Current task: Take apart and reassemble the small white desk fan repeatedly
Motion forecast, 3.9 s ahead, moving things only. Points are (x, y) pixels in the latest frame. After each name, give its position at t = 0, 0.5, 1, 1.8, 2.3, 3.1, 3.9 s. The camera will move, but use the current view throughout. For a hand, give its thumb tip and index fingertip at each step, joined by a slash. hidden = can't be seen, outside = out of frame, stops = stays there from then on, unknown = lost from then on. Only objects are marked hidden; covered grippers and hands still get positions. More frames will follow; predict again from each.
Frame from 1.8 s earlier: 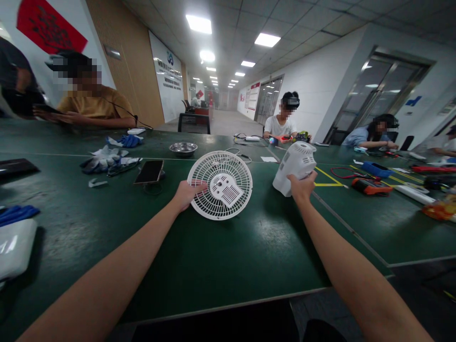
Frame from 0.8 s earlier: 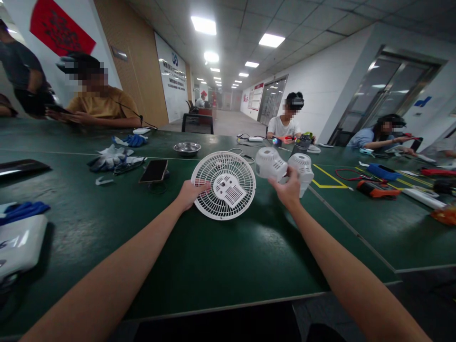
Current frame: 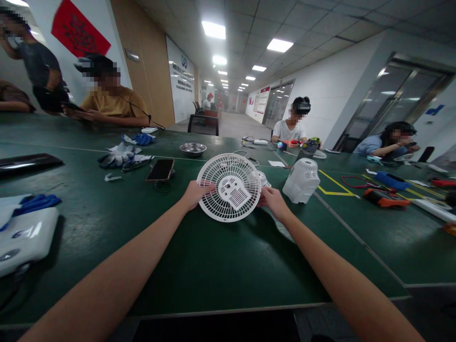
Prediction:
white round fan grille with motor: (229, 187) (230, 185) (228, 200) (228, 203) stops
left hand: (216, 186)/(214, 184) (212, 179)/(213, 181) (207, 175)/(213, 186) (214, 183)/(214, 188) stops
right hand: (259, 186)/(255, 192) (250, 188)/(244, 189) (246, 202)/(255, 190) (262, 196)/(268, 178) (278, 181)/(270, 183) (270, 183)/(262, 186) (268, 183)/(263, 183)

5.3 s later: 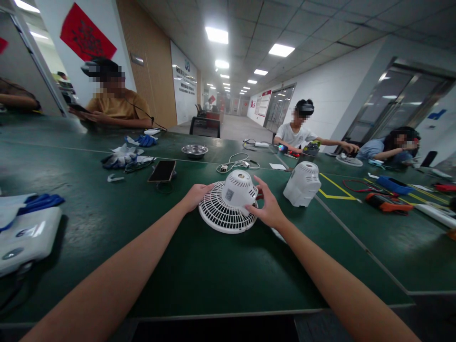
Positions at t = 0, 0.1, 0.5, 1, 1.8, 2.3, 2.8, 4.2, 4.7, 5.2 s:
white round fan grille with motor: (228, 209) (228, 209) (229, 212) (228, 219) (228, 220) (231, 217) (230, 218) (230, 206) (232, 192) (234, 195)
white vented motor cover: (239, 189) (239, 189) (240, 189) (240, 192) (240, 192) (238, 192) (239, 192) (248, 186) (246, 195) (248, 197)
left hand: (216, 186)/(214, 191) (216, 186)/(215, 190) (226, 198)/(227, 184) (230, 206)/(229, 192) (231, 208)/(228, 193) (230, 207)/(231, 175) (234, 213)/(235, 174) (204, 175)/(215, 181) (218, 183)/(218, 185) (220, 186)/(218, 186)
right hand: (249, 207)/(255, 178) (249, 207)/(254, 178) (247, 206)/(250, 180) (246, 209)/(250, 181) (245, 208)/(249, 183) (248, 208)/(253, 179) (248, 212)/(250, 179) (250, 204)/(261, 176) (253, 194)/(243, 196) (256, 192)/(259, 182)

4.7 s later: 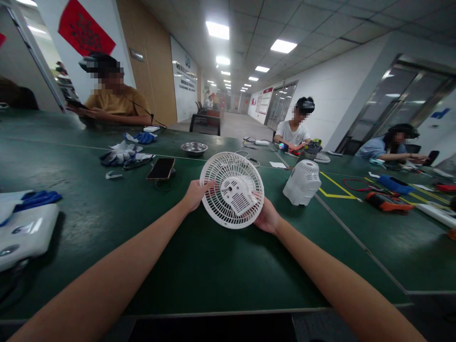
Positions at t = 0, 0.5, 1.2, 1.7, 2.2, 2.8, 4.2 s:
white vented motor cover: (245, 194) (248, 196) (272, 190) (272, 190) hidden hidden (314, 168)
large white plastic fan base housing: (301, 182) (301, 182) (303, 180) (300, 177) (279, 174) (300, 176) (300, 181)
right hand: (252, 192)/(242, 194) (256, 191)/(259, 181) (295, 183)/(312, 170) (289, 187)/(305, 185) (273, 186)/(286, 182) (295, 184)/(311, 180) (303, 179)/(325, 173)

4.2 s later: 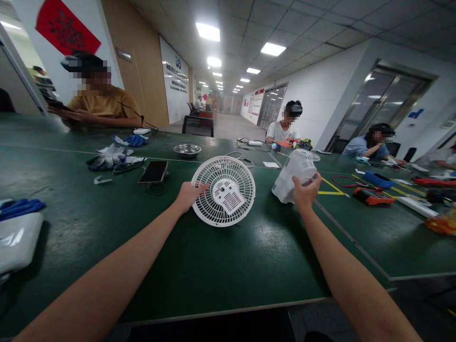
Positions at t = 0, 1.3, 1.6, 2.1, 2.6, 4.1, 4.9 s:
white vented motor cover: (305, 166) (301, 159) (260, 177) (256, 193) (256, 193) (258, 191) (262, 187)
right hand: (295, 177)/(314, 171) (292, 176)/(315, 166) (261, 187)/(270, 176) (265, 185)/(270, 182) (278, 188)/(294, 182) (252, 198)/(257, 179) (242, 192)/(231, 198)

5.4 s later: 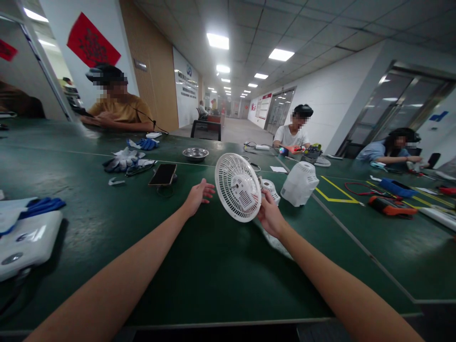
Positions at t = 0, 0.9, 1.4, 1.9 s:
white round fan grille with motor: (238, 188) (233, 203) (230, 210) (230, 211)
right hand: (256, 194)/(257, 191) (264, 199)/(272, 183) (283, 187)/(270, 189) (282, 187)/(271, 189)

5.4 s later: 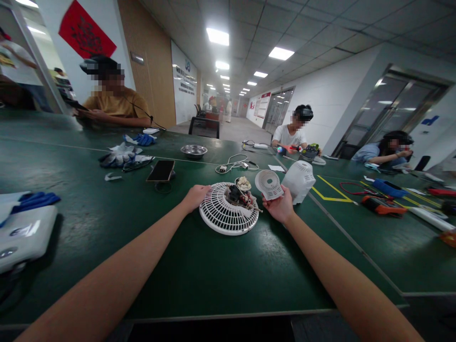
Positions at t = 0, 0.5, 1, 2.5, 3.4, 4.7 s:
white round fan grille with motor: (229, 208) (229, 208) (229, 208) (229, 213) (229, 221) (231, 218)
white vented motor cover: (269, 184) (269, 185) (269, 185) (241, 188) (241, 195) (238, 195)
left hand: (213, 186)/(212, 194) (213, 186)/(212, 194) (213, 186)/(212, 195) (220, 196)/(228, 179) (231, 207)/(231, 193) (234, 216)/(235, 174)
right hand: (280, 187)/(269, 186) (281, 186)/(270, 186) (280, 186)/(269, 186) (247, 202)/(254, 180) (246, 208)/(251, 180) (247, 215)/(246, 182)

